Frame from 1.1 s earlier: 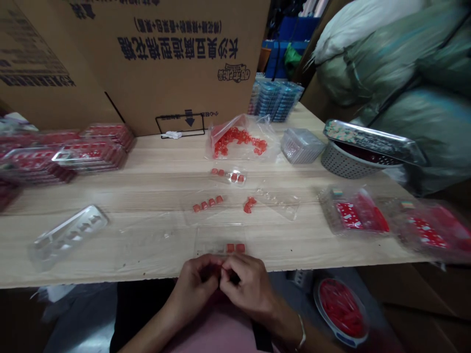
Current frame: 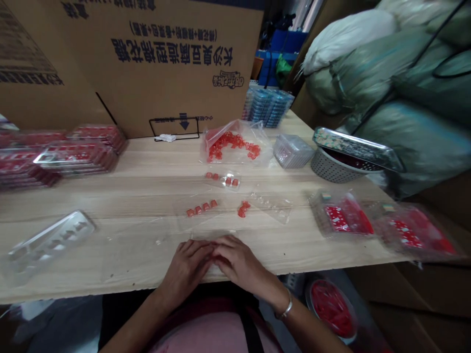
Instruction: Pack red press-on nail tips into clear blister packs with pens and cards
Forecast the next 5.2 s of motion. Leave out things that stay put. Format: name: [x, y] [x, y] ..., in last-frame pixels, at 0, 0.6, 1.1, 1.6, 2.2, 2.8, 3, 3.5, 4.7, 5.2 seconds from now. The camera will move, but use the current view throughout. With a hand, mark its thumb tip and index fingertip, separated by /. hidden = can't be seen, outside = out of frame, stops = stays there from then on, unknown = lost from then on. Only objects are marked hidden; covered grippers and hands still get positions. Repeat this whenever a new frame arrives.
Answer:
red press-on nail tip: hidden hidden hidden [236, 215] [218, 220] [214, 220] [210, 229] [198, 270] [202, 258] [205, 251]
left hand: [210, 256]/[215, 251] [215, 239]/[220, 236] [219, 232]/[220, 226] [220, 228]/[221, 223] [202, 224]/[206, 223] [212, 223]/[214, 220] [212, 229]/[211, 228] [202, 272]/[200, 268] [200, 258]/[202, 241] [200, 252]/[205, 254]
right hand: [219, 253]/[215, 256] [244, 218]/[239, 217] [245, 214]/[239, 215] [241, 215]/[237, 218] [227, 216]/[221, 220] [220, 223]/[214, 222] [215, 231]/[213, 229] [202, 276]/[199, 274] [207, 261]/[204, 265] [206, 253]/[204, 256]

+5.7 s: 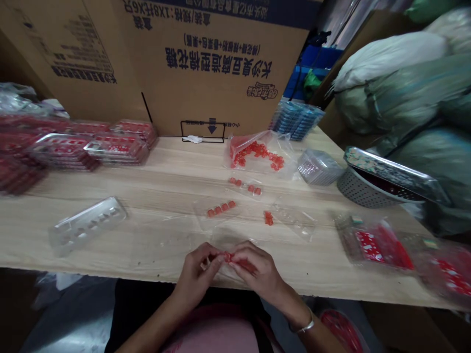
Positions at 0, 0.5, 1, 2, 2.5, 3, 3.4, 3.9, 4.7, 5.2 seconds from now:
red press-on nail tip: [227, 257] [227, 301] [226, 328] [224, 303] [224, 292] [220, 254] [227, 248] stops
red press-on nail tip: hidden hidden hidden hidden hidden hidden [263, 229] [221, 278] [220, 269] [216, 246]
left hand: [222, 257]/[224, 261] [229, 310]/[226, 308] [227, 333]/[226, 332] [226, 309]/[220, 311] [224, 284]/[224, 296] [215, 263]/[219, 261] [236, 253]/[241, 250] [220, 284]/[224, 281] [218, 266]/[216, 270] [213, 263]/[217, 270]
right hand: [233, 263]/[229, 268] [232, 310]/[231, 303] [229, 335]/[243, 337] [228, 306]/[236, 305] [228, 290]/[219, 290] [233, 248]/[228, 249] [263, 230]/[262, 231] [225, 289]/[226, 286] [221, 268]/[224, 269] [231, 239]/[226, 240]

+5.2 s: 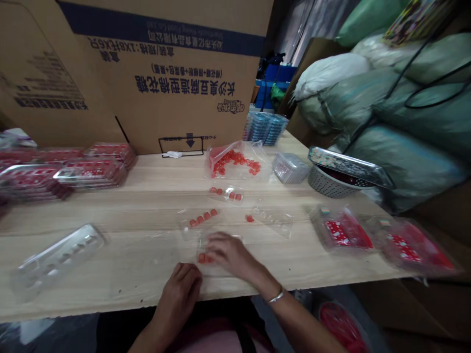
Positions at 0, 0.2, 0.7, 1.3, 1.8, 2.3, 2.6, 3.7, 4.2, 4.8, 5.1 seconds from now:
red press-on nail tip: [250, 219] [245, 221] [232, 227] [215, 243] [206, 264] [195, 267] [186, 264] [186, 229] [185, 223] stops
left hand: [199, 276]/[204, 282] [200, 276]/[205, 280] [206, 254]/[209, 256] [211, 250]/[210, 247] [209, 267]/[207, 264] [201, 269]/[198, 270] [191, 263]/[183, 268] [163, 253]/[164, 245] [189, 245]/[189, 225] [192, 245]/[193, 222] [196, 208]/[201, 204]
right hand: [216, 248]/[211, 250] [251, 223]/[244, 226] [245, 228]/[239, 229] [222, 246]/[217, 245] [212, 269]/[207, 269] [197, 271]/[201, 266] [186, 268]/[188, 263] [187, 228]/[186, 233] [200, 223]/[196, 220] [213, 168]/[214, 164] [218, 170]/[217, 167]

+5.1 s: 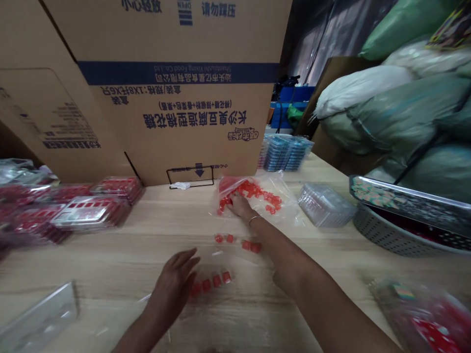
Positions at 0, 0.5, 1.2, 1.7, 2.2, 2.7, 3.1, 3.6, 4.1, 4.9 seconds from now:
clear blister tray with spaced red nail tips: [238, 243] [238, 243] [234, 258] stops
red press-on nail tip: hidden hidden hidden [224, 244] [222, 269] [219, 268] [222, 270] [216, 268] [220, 278] [220, 238]
left hand: [195, 271]/[203, 263] [222, 236]/[223, 241] [225, 241]/[225, 244] [225, 244]/[225, 239] [220, 269]/[224, 259] [217, 274]/[221, 271] [218, 274]/[222, 274] [219, 273]/[220, 275] [218, 279]/[224, 282] [209, 254]/[218, 258]
right hand: [228, 205]/[228, 201] [234, 207]/[234, 205] [235, 214]/[230, 210] [223, 255]/[223, 249] [224, 277]/[224, 273] [221, 274]/[221, 278] [223, 280]/[223, 286] [223, 290]/[222, 298] [221, 284]/[226, 282] [226, 240]/[222, 242]

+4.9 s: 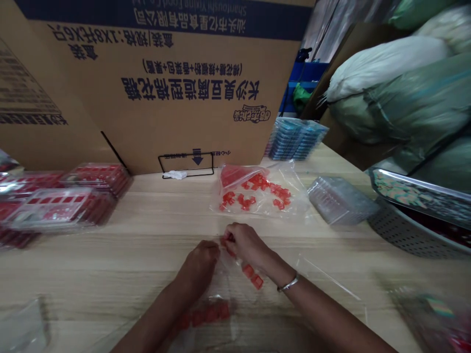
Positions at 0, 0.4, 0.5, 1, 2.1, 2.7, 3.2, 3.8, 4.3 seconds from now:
clear blister tray with spaced red nail tips: [242, 264] [243, 261] [243, 261] [244, 260] [223, 238] stops
handful of red nail tips: hidden hidden hidden [235, 198] [267, 308] [301, 326] stops
red press-on nail tip: hidden hidden hidden hidden hidden outside outside outside [376, 329]
left hand: [211, 258]/[221, 262] [222, 243]/[229, 248] [225, 244]/[230, 248] [231, 247]/[232, 253] [239, 295]/[252, 299] outside outside outside [342, 333]/[348, 332]
right hand: [231, 242]/[227, 244] [234, 226]/[230, 225] [236, 208]/[235, 200] [235, 200]/[230, 195] [268, 289]/[265, 293] outside outside outside [373, 330]/[367, 334]

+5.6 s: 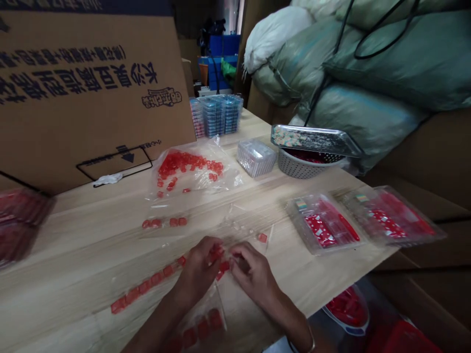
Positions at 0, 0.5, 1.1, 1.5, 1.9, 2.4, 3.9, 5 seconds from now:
red press-on nail tip: [224, 266] [206, 274] [206, 304] [207, 293] [229, 253] [234, 246] [226, 292] [206, 296]
left hand: [221, 256]/[224, 246] [206, 281]/[203, 275] [213, 325]/[208, 304] [216, 313]/[209, 308] [231, 269]/[226, 262] [238, 253]/[233, 244] [223, 302]/[227, 283] [203, 300]/[213, 298]
right hand: [234, 256]/[228, 251] [217, 277]/[214, 279] [219, 310]/[218, 311] [216, 299]/[214, 296] [237, 252]/[235, 255] [237, 243]/[238, 245] [226, 288]/[227, 288] [215, 301]/[208, 308]

